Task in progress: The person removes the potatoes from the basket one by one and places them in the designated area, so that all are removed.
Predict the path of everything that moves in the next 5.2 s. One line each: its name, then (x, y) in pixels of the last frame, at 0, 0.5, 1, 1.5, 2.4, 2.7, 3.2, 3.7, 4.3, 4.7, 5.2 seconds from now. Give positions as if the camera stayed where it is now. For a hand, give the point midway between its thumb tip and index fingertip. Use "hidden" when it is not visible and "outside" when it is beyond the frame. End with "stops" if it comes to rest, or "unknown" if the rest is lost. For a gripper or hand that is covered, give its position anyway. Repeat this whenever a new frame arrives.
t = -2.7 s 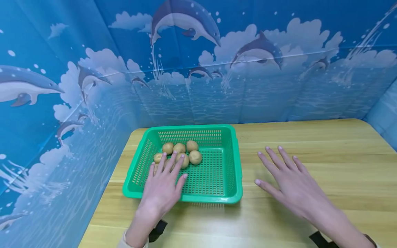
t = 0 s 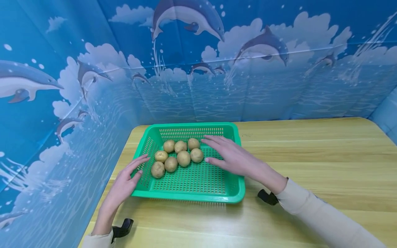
light brown potato: (197, 156) (197, 156) (197, 156) (196, 156) (197, 159) (197, 159) (199, 160) (198, 158) (197, 155) (195, 150) (195, 148)
right hand: (209, 150) (205, 152) (201, 150) (201, 155) (203, 159) (203, 159) (205, 162) (203, 159) (202, 156) (199, 152) (198, 150)

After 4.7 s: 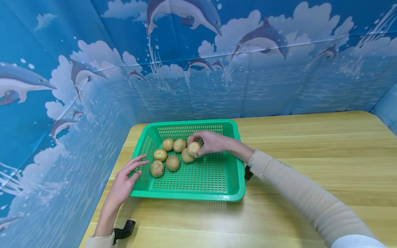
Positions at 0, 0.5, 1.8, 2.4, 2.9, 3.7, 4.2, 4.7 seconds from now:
light brown potato: (194, 149) (194, 146) (203, 141) (212, 148) (223, 152) (244, 150) (256, 147) (265, 147)
right hand: (198, 151) (197, 149) (205, 143) (214, 151) (225, 153) (247, 149) (259, 147) (268, 147)

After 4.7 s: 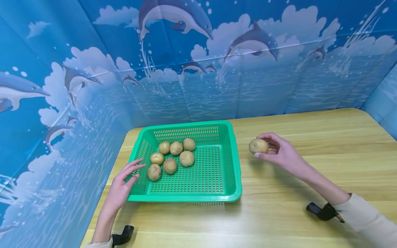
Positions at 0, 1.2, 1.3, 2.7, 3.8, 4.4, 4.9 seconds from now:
right hand: (262, 147) (266, 150) (266, 149) (265, 147) (248, 137) (219, 149) (204, 149)

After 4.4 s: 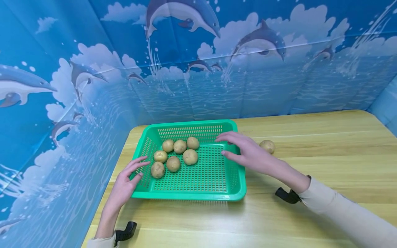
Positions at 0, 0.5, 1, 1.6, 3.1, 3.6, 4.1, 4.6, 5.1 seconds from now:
oval brown potato: (193, 143) (193, 143) (193, 143) (193, 143) (197, 147) (198, 148) (196, 144) (194, 137) (200, 134)
right hand: (223, 148) (208, 148) (202, 144) (198, 142) (202, 149) (202, 149) (200, 145) (198, 139) (206, 136)

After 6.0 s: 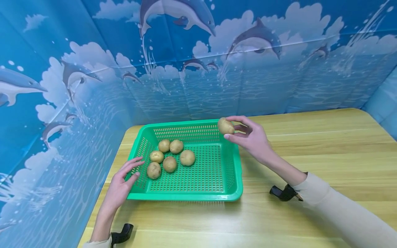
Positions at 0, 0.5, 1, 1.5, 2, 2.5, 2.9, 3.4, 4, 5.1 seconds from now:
oval brown potato: (226, 127) (244, 130) (262, 132) (277, 137) (282, 141) (281, 145) (280, 146) stops
right hand: (232, 129) (251, 131) (268, 134) (282, 139) (286, 144) (285, 147) (283, 148) (284, 150) (280, 146) (230, 154)

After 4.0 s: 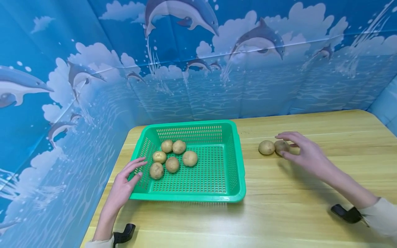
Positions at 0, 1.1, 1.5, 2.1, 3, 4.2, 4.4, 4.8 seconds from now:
right hand: (284, 146) (233, 153) (218, 160) (201, 162) (195, 158) (200, 167) (198, 167) (196, 166)

